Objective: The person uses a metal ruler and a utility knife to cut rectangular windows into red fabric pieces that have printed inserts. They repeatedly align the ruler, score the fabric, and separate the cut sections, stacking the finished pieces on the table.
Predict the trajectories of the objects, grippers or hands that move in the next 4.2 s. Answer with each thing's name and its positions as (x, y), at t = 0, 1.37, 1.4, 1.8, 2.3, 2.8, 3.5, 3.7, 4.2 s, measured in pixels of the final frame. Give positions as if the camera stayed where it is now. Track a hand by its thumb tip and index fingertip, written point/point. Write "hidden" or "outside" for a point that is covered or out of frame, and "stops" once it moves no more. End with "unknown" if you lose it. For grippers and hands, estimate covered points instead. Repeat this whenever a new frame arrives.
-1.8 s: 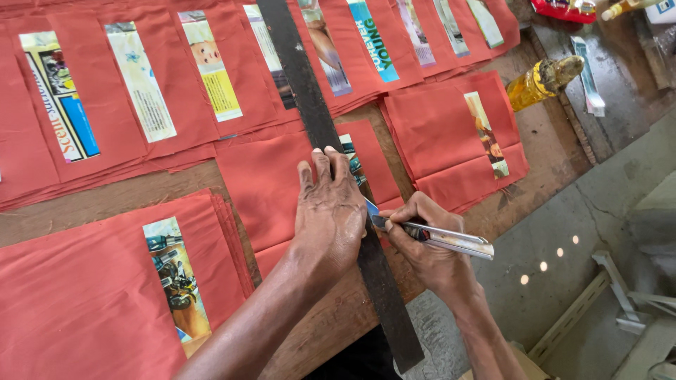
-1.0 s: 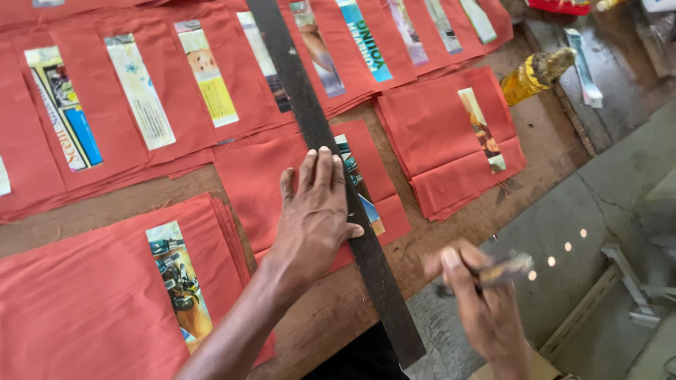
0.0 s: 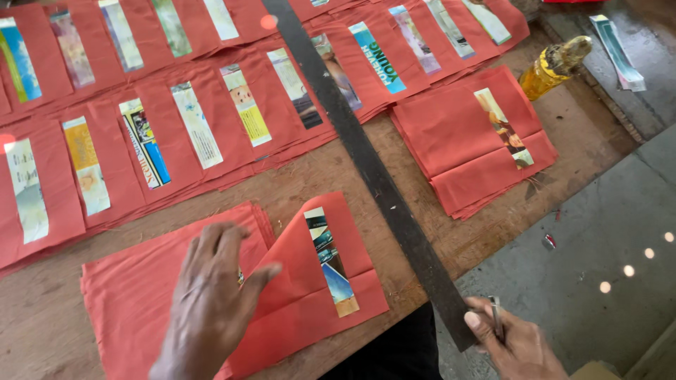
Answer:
silver utility knife: (496, 319) (436, 244) (427, 244) (403, 249) (403, 258) (403, 281) (483, 253) (561, 225) (594, 134)
red fabric piece with blue and black printed strip: (301, 287) (338, 285) (337, 285) (328, 289) (329, 290) (315, 277) (368, 269) (416, 231) (481, 160)
left hand: (271, 269)/(245, 238) (337, 249)/(339, 210) (338, 250)/(340, 211) (336, 250)/(338, 208) (328, 215)/(328, 217) (315, 200)/(315, 207) (344, 238)/(333, 204) (373, 204)/(379, 186) (454, 134)/(473, 98)
right hand: (474, 315)/(474, 307) (410, 234)/(392, 228) (400, 235)/(387, 229) (371, 235)/(363, 227) (364, 242)/(356, 236) (361, 261)/(359, 253) (446, 253)/(453, 250) (508, 224)/(513, 212) (573, 130)/(581, 126)

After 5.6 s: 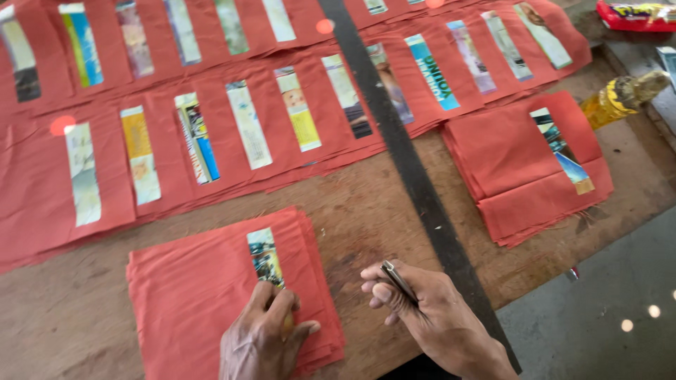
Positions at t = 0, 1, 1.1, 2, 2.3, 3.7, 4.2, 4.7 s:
long dark metal ruler: (412, 174) (412, 174) (412, 174) (420, 180) (420, 179) (366, 197) stops
silver utility knife: (400, 284) (344, 301) (353, 313) (577, 343) (591, 345) outside stops
red fabric piece with motorcycle picture strip: (222, 301) (147, 287) (129, 284) (351, 236) (369, 232) (368, 224) stops
left hand: (317, 323)/(296, 300) (91, 322)/(95, 317) (105, 314)/(107, 310) (367, 255)/(353, 206) (389, 241)/(375, 192) (365, 223)/(371, 183) stops
right hand: (378, 287)/(366, 278) (323, 311)/(316, 303) (335, 323)/(329, 310) (538, 348)/(521, 331) (547, 343)/(530, 328) (436, 370)/(439, 347) (436, 364)/(440, 351) (437, 363)/(439, 355)

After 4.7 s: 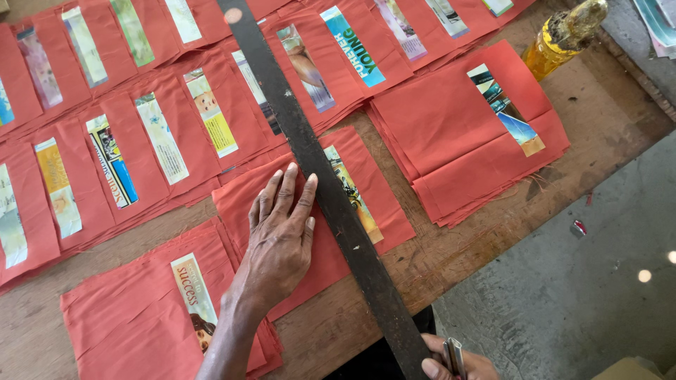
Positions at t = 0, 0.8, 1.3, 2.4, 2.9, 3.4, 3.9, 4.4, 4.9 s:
long dark metal ruler: (325, 187) (326, 187) (326, 187) (326, 163) (325, 161) stops
silver utility knife: (454, 359) (453, 358) (454, 356) (403, 162) (401, 158) (398, 154) (394, 151) (413, 182) (440, 237)
left hand: (310, 219)/(311, 179) (337, 236)/(311, 178) (336, 234)/(312, 177) (364, 239)/(332, 166) (370, 239)/(335, 166) (373, 238)/(341, 169) (357, 223)/(344, 171) (360, 220)/(348, 176) (360, 217)/(336, 172)
right hand: (421, 346)/(427, 336) (420, 347)/(425, 335) (423, 348)/(424, 337) (364, 161)/(365, 151) (359, 159)/(361, 149) (354, 156)/(358, 152) (349, 154)/(361, 154) (365, 178)/(377, 176) (386, 225)/(395, 226)

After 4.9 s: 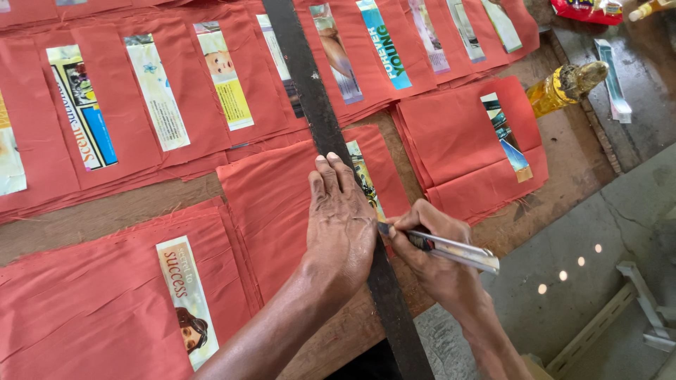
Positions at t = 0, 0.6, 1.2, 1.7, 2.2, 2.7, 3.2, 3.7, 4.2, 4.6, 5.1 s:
long dark metal ruler: (332, 150) (336, 164) (348, 161) (362, 165) stops
silver utility knife: (441, 246) (469, 314) (476, 320) (446, 312) (407, 256) (393, 217) (444, 231) (453, 267) (558, 231) (551, 150) (471, 272)
red fabric piece with motorcycle picture strip: (312, 211) (312, 211) (292, 224) (297, 296) (303, 291) (308, 265) (315, 286) (320, 271) (434, 226) (462, 171) (474, 154)
left hand: (358, 216)/(341, 167) (321, 207)/(293, 151) (243, 202)/(241, 187) (240, 271)/(271, 220) (250, 241)/(276, 202) (253, 226)/(261, 188) (347, 225)/(330, 208) (316, 229)/(314, 215) (409, 168)/(401, 131) (459, 106)/(453, 75) (379, 192)/(384, 165)
right hand: (388, 228)/(399, 230) (450, 304)/(455, 311) (442, 321)/(432, 312) (446, 307)/(444, 277) (365, 275)/(355, 253) (382, 233)/(389, 215) (393, 254)/(398, 203) (424, 265)/(423, 253) (507, 227)/(508, 215) (521, 155)/(532, 150) (448, 264)/(440, 254)

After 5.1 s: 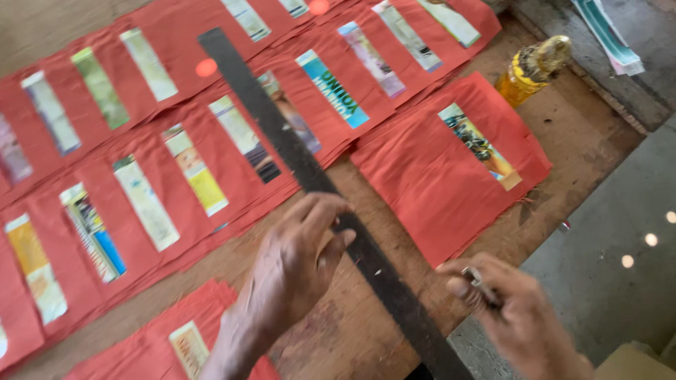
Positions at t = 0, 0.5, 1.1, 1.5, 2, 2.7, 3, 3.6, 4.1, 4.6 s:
long dark metal ruler: (333, 209) (333, 209) (333, 209) (354, 185) (339, 168) (324, 153) (324, 150) (283, 168) (286, 179) (282, 179)
silver utility knife: (482, 288) (366, 332) (403, 353) (526, 330) (501, 288) (519, 273) (518, 265) (444, 306) (433, 324) (434, 330)
red fabric piece with 'success' printed strip: (164, 348) (202, 379) (164, 367) (258, 301) (276, 289) (309, 259) (309, 256) (306, 267) stops
left hand: (350, 237)/(346, 211) outside/(261, 371) (210, 368)/(207, 355) (308, 293)/(302, 283) (355, 276)/(346, 258) (348, 265)/(323, 218) (342, 255)/(316, 209) (305, 245)/(282, 201) (304, 247)/(294, 210) (324, 257)/(292, 212)
right hand: (453, 285)/(447, 272) (338, 354)/(328, 347) (378, 348)/(371, 331) (494, 341)/(492, 319) (460, 308)/(448, 289) (479, 284)/(451, 248) (480, 275)/(446, 246) (408, 329)/(395, 294) (403, 332)/(394, 300) (399, 337)/(394, 299)

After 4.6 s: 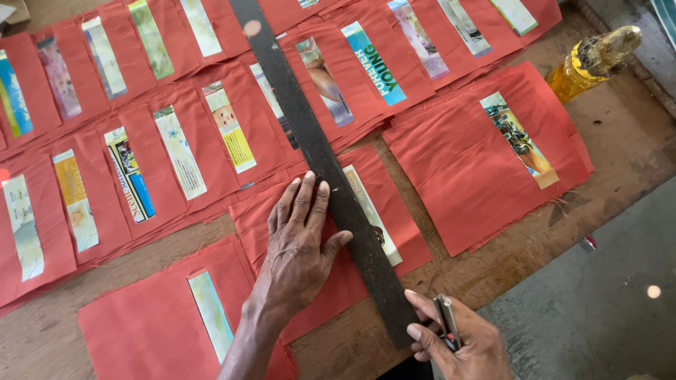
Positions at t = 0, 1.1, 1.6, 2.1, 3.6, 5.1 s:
long dark metal ruler: (316, 150) (324, 158) (323, 153) (328, 152) (345, 155) (341, 154)
silver utility knife: (447, 323) (449, 322) (526, 294) (437, 185) (416, 163) (465, 258)
left hand: (346, 233)/(320, 185) (363, 251)/(323, 185) (363, 250)/(334, 180) (382, 258)/(344, 177) (389, 258)/(364, 180) (386, 255)/(356, 180)
right hand: (409, 325)/(409, 287) (409, 328)/(411, 290) (496, 284)/(444, 276) (387, 179)/(385, 170) (373, 173)/(379, 172) (411, 248)/(413, 245)

